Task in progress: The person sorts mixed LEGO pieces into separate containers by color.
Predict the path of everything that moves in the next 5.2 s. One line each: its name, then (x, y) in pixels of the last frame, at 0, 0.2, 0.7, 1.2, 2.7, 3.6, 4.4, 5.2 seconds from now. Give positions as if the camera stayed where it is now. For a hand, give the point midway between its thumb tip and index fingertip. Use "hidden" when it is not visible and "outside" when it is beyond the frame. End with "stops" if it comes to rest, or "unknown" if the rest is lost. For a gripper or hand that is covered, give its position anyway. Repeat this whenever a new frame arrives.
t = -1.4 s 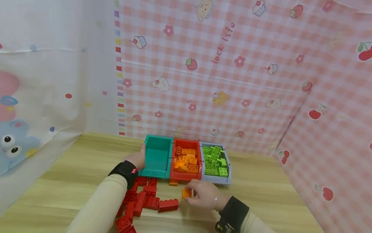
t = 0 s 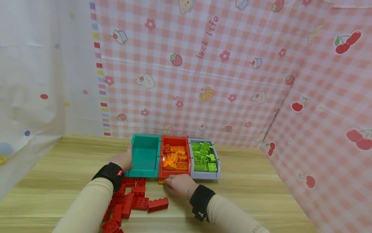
flat orange brick: (162, 182) (164, 185) (178, 149) hidden hidden hidden hidden hidden
long narrow red brick: (158, 205) (158, 205) (158, 205) (158, 205) (164, 206) hidden (150, 168) (148, 169)
left hand: (133, 152) (133, 152) (133, 152) (133, 152) (159, 205) (162, 169) (148, 167) (136, 191)
right hand: (166, 183) (167, 186) (178, 152) (182, 147) (207, 156) stops

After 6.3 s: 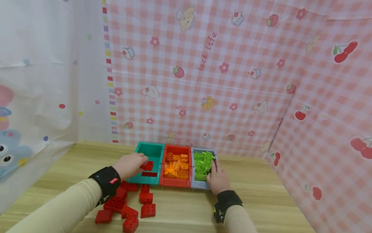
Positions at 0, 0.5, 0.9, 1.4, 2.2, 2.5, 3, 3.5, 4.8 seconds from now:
long red brick: (147, 166) (155, 167) (154, 170) (151, 171) stops
rectangular red brick: (131, 186) hidden hidden hidden (145, 171) (153, 158) (155, 165) (152, 165) (152, 165)
rectangular red brick: (145, 189) (145, 189) (145, 189) (145, 189) (145, 189) (145, 189) (145, 189) (145, 189) (151, 154)
left hand: (145, 168) (153, 163) (153, 165) (141, 182) (145, 173) (151, 157) (152, 163) (153, 177) (150, 155)

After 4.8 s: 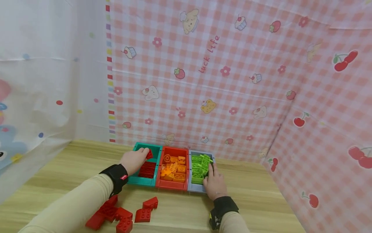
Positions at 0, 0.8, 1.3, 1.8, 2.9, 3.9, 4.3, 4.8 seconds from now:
rectangular red brick: (148, 155) (152, 159) (154, 161) (150, 160) stops
left hand: (147, 156) (153, 156) (152, 155) (125, 186) (144, 159) (143, 166) (132, 196) (135, 232)

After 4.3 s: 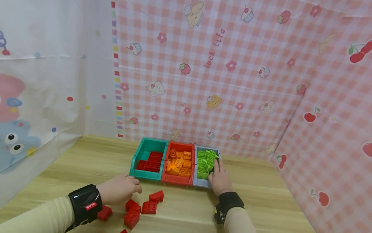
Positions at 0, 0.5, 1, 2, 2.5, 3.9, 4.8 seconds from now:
large red brick: (124, 231) (132, 225) (140, 220) hidden hidden hidden (146, 155)
left hand: (139, 189) (141, 223) (152, 203) (153, 150) (149, 157) (153, 164) (151, 170)

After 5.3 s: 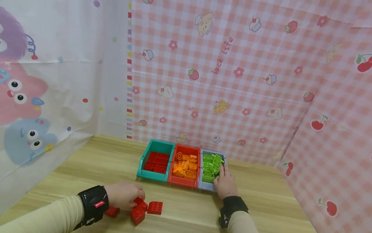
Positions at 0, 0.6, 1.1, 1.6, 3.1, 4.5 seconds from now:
small red brick: (140, 203) (143, 202) (160, 157) hidden hidden hidden
red plate with rounded corner: (155, 208) (155, 208) (155, 208) (155, 208) (165, 161) (163, 158)
left hand: (141, 199) (143, 198) (158, 158) (161, 162) (167, 159) (145, 170)

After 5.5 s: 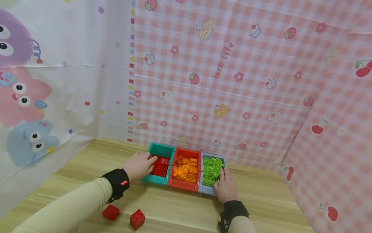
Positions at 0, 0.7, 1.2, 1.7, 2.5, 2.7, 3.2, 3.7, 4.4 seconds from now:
curved red brick: (111, 212) (111, 212) (111, 212) (122, 199) (140, 177) (143, 172) (152, 161) (152, 161) hidden
square red brick: (137, 219) (137, 219) (137, 219) (137, 219) (137, 219) (137, 219) (137, 219) (147, 200) hidden
left hand: (155, 161) (152, 164) (129, 189) (128, 196) (155, 156) (155, 158) (154, 187) (152, 188) (160, 149)

